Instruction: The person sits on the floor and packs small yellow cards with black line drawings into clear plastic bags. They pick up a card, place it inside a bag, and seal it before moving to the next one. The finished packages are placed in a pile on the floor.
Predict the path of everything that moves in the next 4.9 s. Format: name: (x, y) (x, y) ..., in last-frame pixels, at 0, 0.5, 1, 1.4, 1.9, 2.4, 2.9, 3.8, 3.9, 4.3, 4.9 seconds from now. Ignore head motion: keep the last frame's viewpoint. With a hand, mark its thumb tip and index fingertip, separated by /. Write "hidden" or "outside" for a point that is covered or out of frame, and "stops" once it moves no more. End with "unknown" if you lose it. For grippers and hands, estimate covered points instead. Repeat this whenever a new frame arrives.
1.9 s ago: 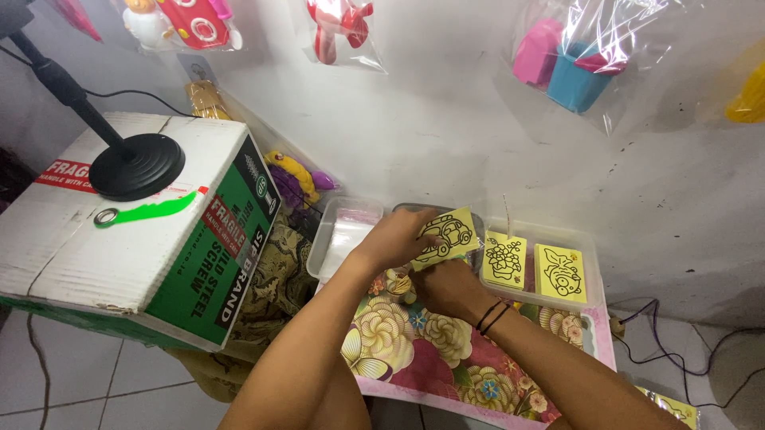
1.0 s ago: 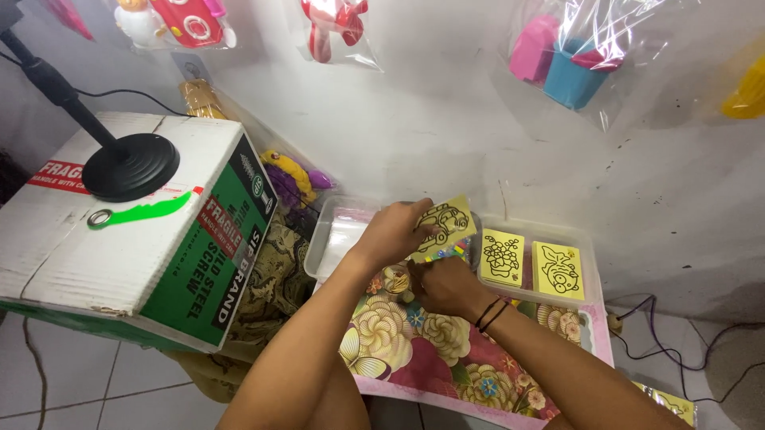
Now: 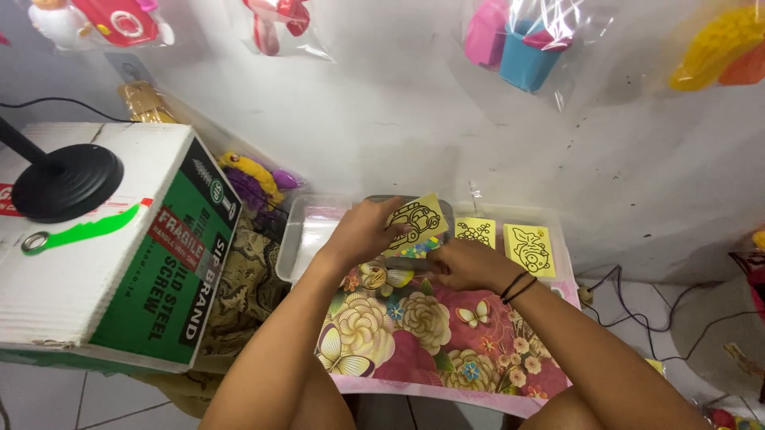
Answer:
right hand: (442, 277)/(443, 273) (469, 292)/(470, 290) (469, 293)/(467, 293) (472, 294)/(466, 293) (468, 295)/(461, 292) (457, 297)/(453, 294) (457, 297)/(456, 294) (455, 292)/(453, 290) (456, 294)/(456, 292) (455, 295)/(447, 289) (463, 301)/(458, 297)

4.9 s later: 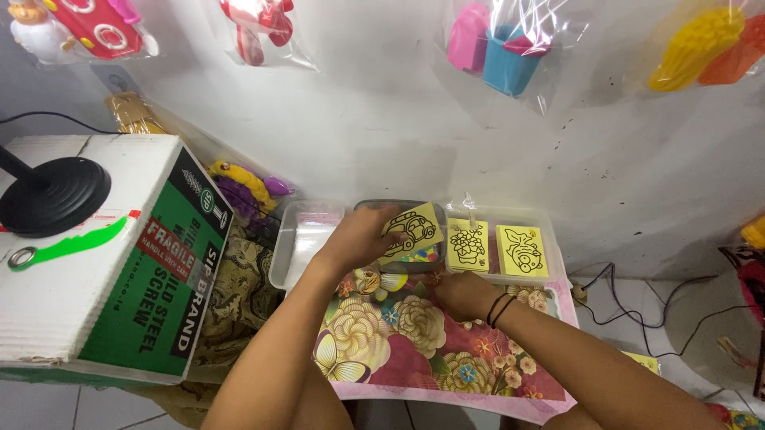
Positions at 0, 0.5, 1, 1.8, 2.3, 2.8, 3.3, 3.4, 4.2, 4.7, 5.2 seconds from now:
right hand: (456, 302)/(451, 298) (440, 307)/(451, 309) (435, 300)/(439, 300) (436, 302)/(433, 296) (433, 297)/(437, 300) (435, 297)/(436, 299) (437, 296)/(440, 300) (438, 297)/(442, 301) (443, 298)/(440, 299) (437, 296)/(440, 299) (435, 295)/(438, 300)

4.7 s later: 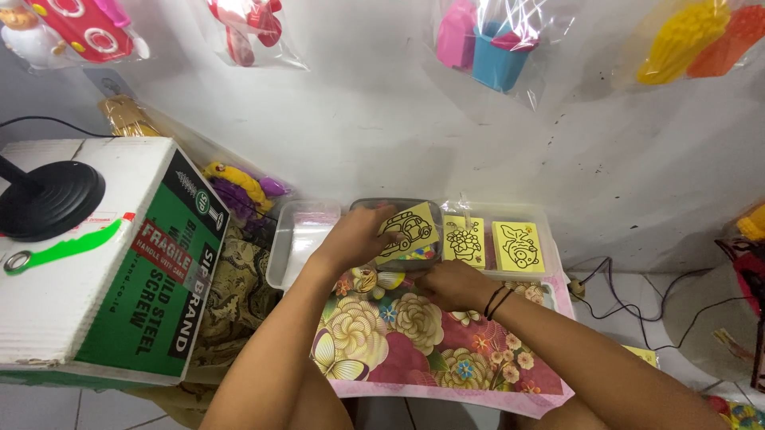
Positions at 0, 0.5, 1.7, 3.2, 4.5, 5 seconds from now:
yellow card with car drawing: (404, 232) (404, 233) (397, 240) (394, 251) stops
small clear plastic bag: (464, 209) (464, 209) (461, 220) (458, 233) stops
left hand: (399, 237)/(397, 217) (398, 236)/(396, 217) (389, 244)/(391, 220) (385, 259)/(391, 236) stops
right hand: (433, 292)/(436, 295) (432, 291)/(434, 296) (471, 240)/(469, 240) (469, 264)/(469, 263) (471, 249)/(470, 249) (474, 242)/(467, 233)

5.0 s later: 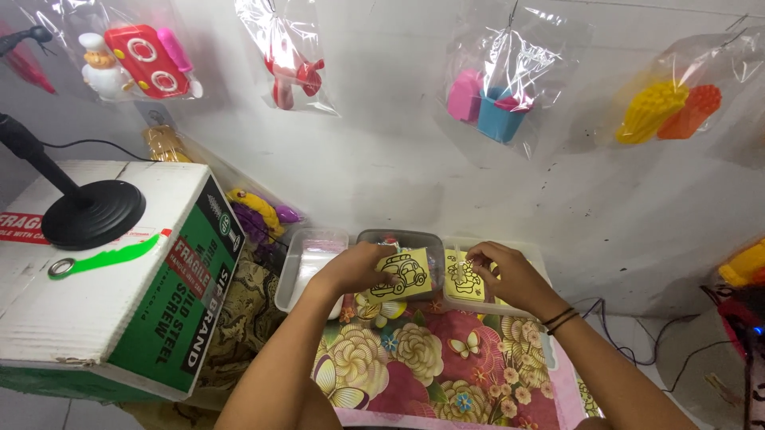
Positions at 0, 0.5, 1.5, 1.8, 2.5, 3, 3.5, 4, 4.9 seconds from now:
yellow card with car drawing: (398, 274) (412, 285) (430, 306) (427, 307) (426, 317) (431, 320) (426, 317) (430, 310) (438, 285)
small clear plastic bag: (460, 257) (476, 264) (481, 271) (478, 272) (476, 296) (476, 302) (477, 300) (476, 294) (498, 281)
left hand: (391, 282)/(399, 256) (402, 293)/(405, 275) (421, 292)/(427, 290) (417, 293)/(427, 285) (421, 306)/(425, 300) (420, 306)/(415, 303) (417, 303)/(410, 298) (422, 307)/(420, 293) (415, 300)/(413, 303)
right hand: (477, 269)/(471, 261) (465, 271)/(463, 272) (457, 276)/(458, 272) (454, 279)/(456, 274) (448, 298)/(446, 299) (440, 304)/(458, 308) (445, 298)/(454, 304) (450, 302)/(452, 298) (453, 297)/(454, 265)

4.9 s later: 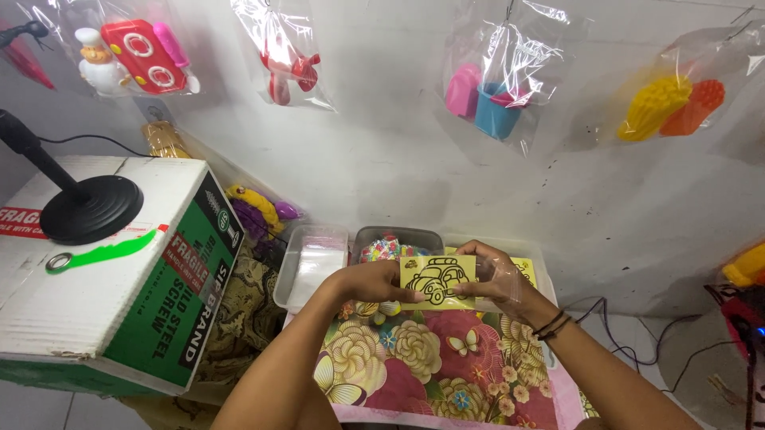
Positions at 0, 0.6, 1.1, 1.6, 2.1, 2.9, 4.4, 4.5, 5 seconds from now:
yellow card with car drawing: (438, 282) (433, 289) (434, 284) (435, 283) (434, 284) (405, 235) (415, 247) stops
small clear plastic bag: (497, 278) (493, 284) (499, 285) (501, 285) (501, 289) (448, 227) stops
left hand: (414, 297)/(412, 300) (419, 306)/(412, 301) (417, 300)/(409, 296) (420, 300)/(409, 296) (415, 299)/(405, 295) (400, 253)/(379, 255) (401, 262)/(381, 261) stops
right hand: (452, 294)/(453, 262) (447, 301)/(449, 281) (461, 287)/(461, 288) (461, 291)/(473, 295) (448, 300)/(453, 293) (461, 243)/(449, 275) (395, 306)/(381, 297) stops

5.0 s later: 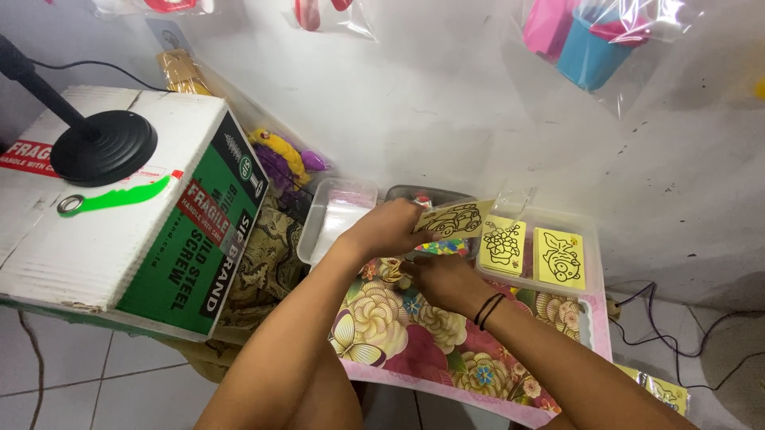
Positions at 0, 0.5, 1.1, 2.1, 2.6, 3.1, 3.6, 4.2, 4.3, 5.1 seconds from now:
yellow card with car drawing: (451, 222) (450, 216) (446, 211) (443, 217) (425, 223) (419, 228) (423, 247) (432, 265) (430, 265) (440, 276)
small multicoloured packet: hidden hidden hidden (446, 243) (464, 242) (494, 230) (525, 236) (529, 251) (530, 255) (524, 274)
left hand: (436, 236)/(409, 236) (433, 231)/(412, 228) (435, 228)/(414, 221) (429, 235)/(399, 239) (410, 248)/(378, 251) (405, 254)/(374, 260) (411, 271)/(368, 280) (415, 294)/(414, 268) (413, 294)/(415, 267) (416, 303)/(415, 291)
right hand: (418, 277)/(405, 266) (425, 266)/(422, 252) (438, 275)/(425, 238) (448, 257)/(444, 248) (461, 251)/(467, 247) (488, 232)/(490, 225) (532, 232)/(531, 226) (538, 251)/(538, 241) (539, 255)/(537, 246) (527, 273)/(530, 264)

